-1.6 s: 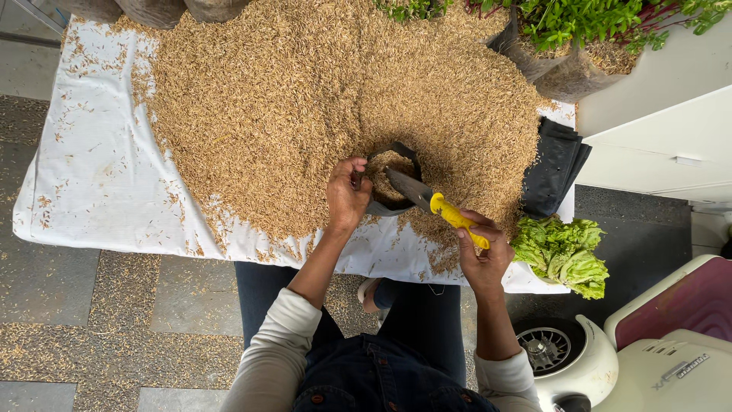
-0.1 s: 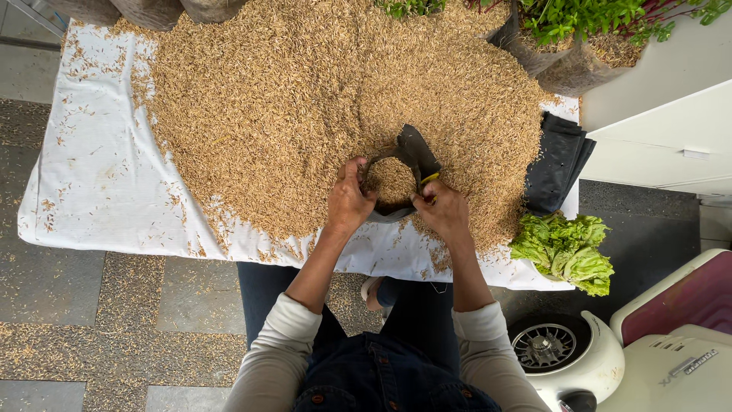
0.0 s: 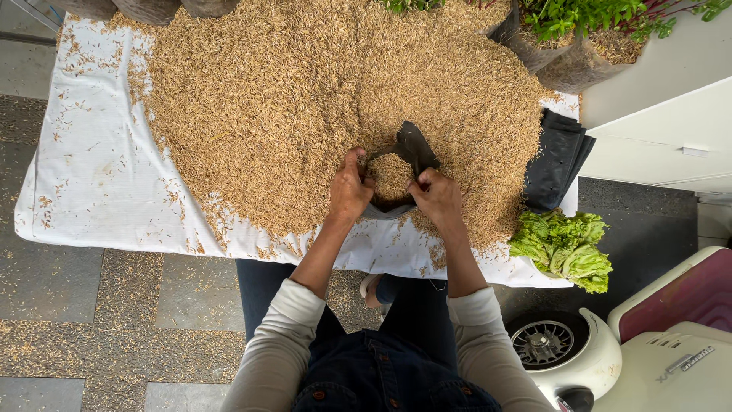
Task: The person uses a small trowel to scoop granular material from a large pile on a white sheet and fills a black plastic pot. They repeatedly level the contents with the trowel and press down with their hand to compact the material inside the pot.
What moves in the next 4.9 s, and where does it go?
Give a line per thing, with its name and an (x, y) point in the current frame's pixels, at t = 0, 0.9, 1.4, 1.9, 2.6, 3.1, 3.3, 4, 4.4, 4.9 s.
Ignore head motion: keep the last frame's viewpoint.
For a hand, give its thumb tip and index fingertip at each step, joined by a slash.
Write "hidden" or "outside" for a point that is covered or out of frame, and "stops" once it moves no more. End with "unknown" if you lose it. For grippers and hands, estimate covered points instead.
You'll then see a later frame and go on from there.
yellow-handled trowel: (424, 168) (422, 160) (425, 161) (433, 169) (411, 215) (401, 213) (392, 216) (409, 217) (457, 196) (424, 159)
left hand: (368, 187)/(363, 156) (367, 183)/(367, 161) (363, 184)/(363, 161) (381, 217)/(381, 193) (377, 187)/(350, 153) (371, 211)/(359, 169) (374, 214)/(360, 168) (381, 210)/(359, 167) (385, 207)/(379, 181) (374, 207)/(374, 202)
right hand: (413, 186)/(422, 189) (416, 171)/(420, 150) (420, 170)/(422, 164) (432, 202)/(441, 180) (416, 244)/(420, 223) (406, 238)/(408, 214) (396, 243)/(396, 221) (415, 246)/(417, 225) (463, 224)/(469, 204) (440, 175)/(448, 170)

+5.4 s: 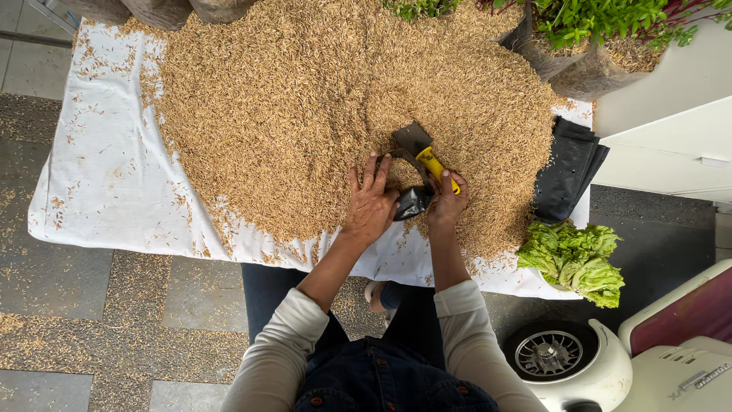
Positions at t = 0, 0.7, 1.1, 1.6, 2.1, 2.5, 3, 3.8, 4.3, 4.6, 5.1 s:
yellow-handled trowel: (426, 154) (473, 187) (466, 172) (428, 160) (474, 194) (451, 205) (446, 161) (428, 146) (479, 188) (450, 201) (462, 204)
left hand: (397, 204)/(396, 193) (366, 190)/(365, 176) (366, 191)/(366, 177) (366, 188)/(365, 177) (368, 188)/(365, 177) (367, 190)/(366, 177) (350, 188)/(351, 186) (357, 203)/(370, 208) (379, 187)/(360, 183) (380, 188)/(372, 182) (423, 207)/(401, 194)
right hand: (446, 169)/(452, 174) (521, 200)/(529, 203) (502, 192)/(510, 197) (459, 169)/(461, 179) (522, 210)/(530, 212) (477, 227)/(496, 228) (474, 177)/(481, 184) (460, 163)/(459, 173) (531, 202)/(536, 207) (479, 225)/(497, 227) (483, 225)/(499, 232)

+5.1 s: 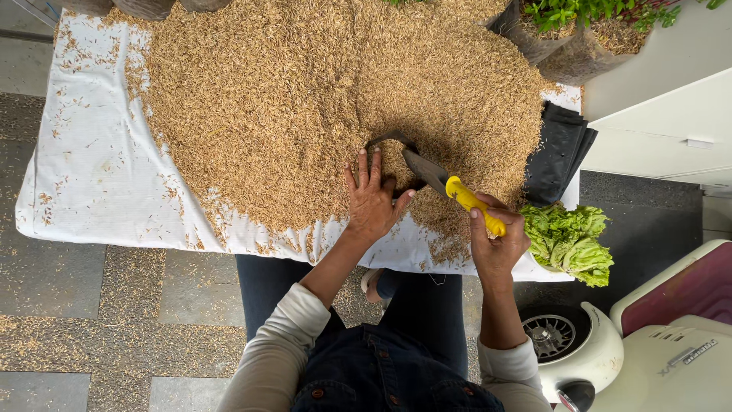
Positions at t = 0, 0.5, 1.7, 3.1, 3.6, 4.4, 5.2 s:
yellow-handled trowel: (452, 187) (453, 159) (476, 179) (480, 185) (430, 157) (461, 166) (461, 178)
left hand: (414, 192)/(393, 181) (426, 183)/(407, 160) (416, 200)/(393, 177) (428, 214)/(397, 180) (412, 197)/(396, 174) (372, 173)/(366, 158) (427, 207)/(396, 172)
right hand: (473, 207)/(488, 212) (482, 177)/(490, 182) (514, 210)/(527, 215) (523, 212)/(531, 215) (464, 172)/(466, 177) (507, 186)/(509, 189) (494, 209)/(505, 209)

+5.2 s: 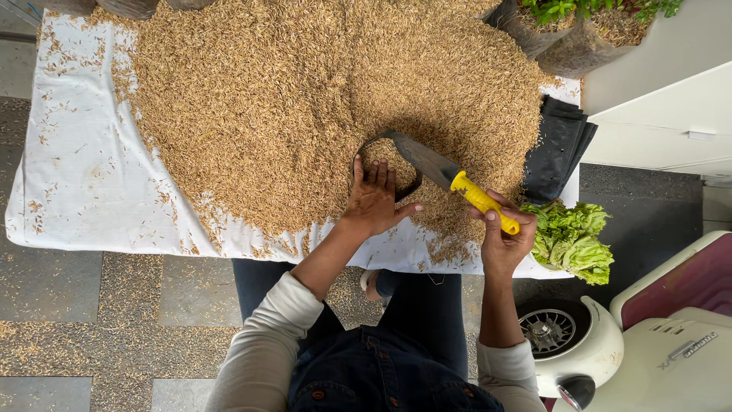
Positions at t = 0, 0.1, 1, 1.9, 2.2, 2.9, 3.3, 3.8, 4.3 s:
yellow-handled trowel: (457, 180) (463, 182) (411, 136) (451, 189) (451, 180) (463, 186) (424, 194) (417, 209) (425, 204)
left hand: (424, 209)/(391, 172) (429, 208)/(400, 168) (388, 183)/(376, 163) (401, 189)/(386, 174) (415, 206)/(391, 170) (426, 203)/(402, 179) (360, 182)/(354, 164) stops
right hand: (492, 211)/(503, 211) (500, 213)/(512, 214) (435, 150)/(437, 157) (484, 223)/(496, 223) (482, 210)/(491, 210) (504, 215)/(513, 218) (440, 215)/(458, 202) (438, 233)/(434, 216) (438, 233)/(439, 217)

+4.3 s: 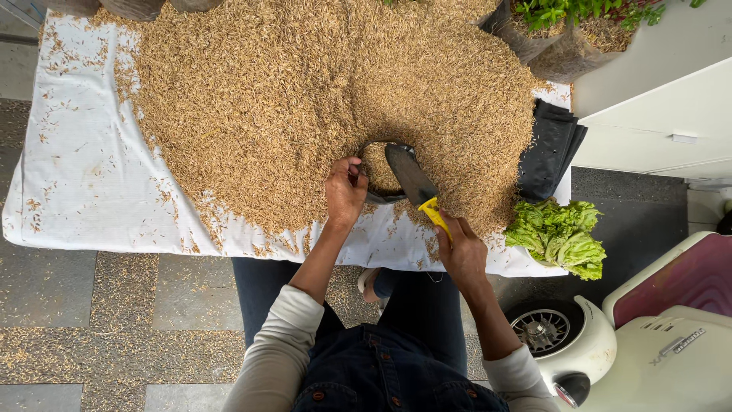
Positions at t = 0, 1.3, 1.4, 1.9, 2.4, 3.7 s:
yellow-handled trowel: (426, 200) (438, 187) (432, 176) (430, 149) (451, 188) (424, 158)
left hand: (360, 175)/(359, 163) (394, 196)/(387, 195) (387, 188)/(382, 187) (365, 175)/(367, 170) (387, 181)/(376, 173) (372, 163)/(360, 144)
right hand: (438, 228)/(439, 212) (449, 212)/(450, 198) (436, 197)/(439, 183) (438, 173)/(442, 158) (474, 213)/(466, 204) (434, 183)/(437, 171)

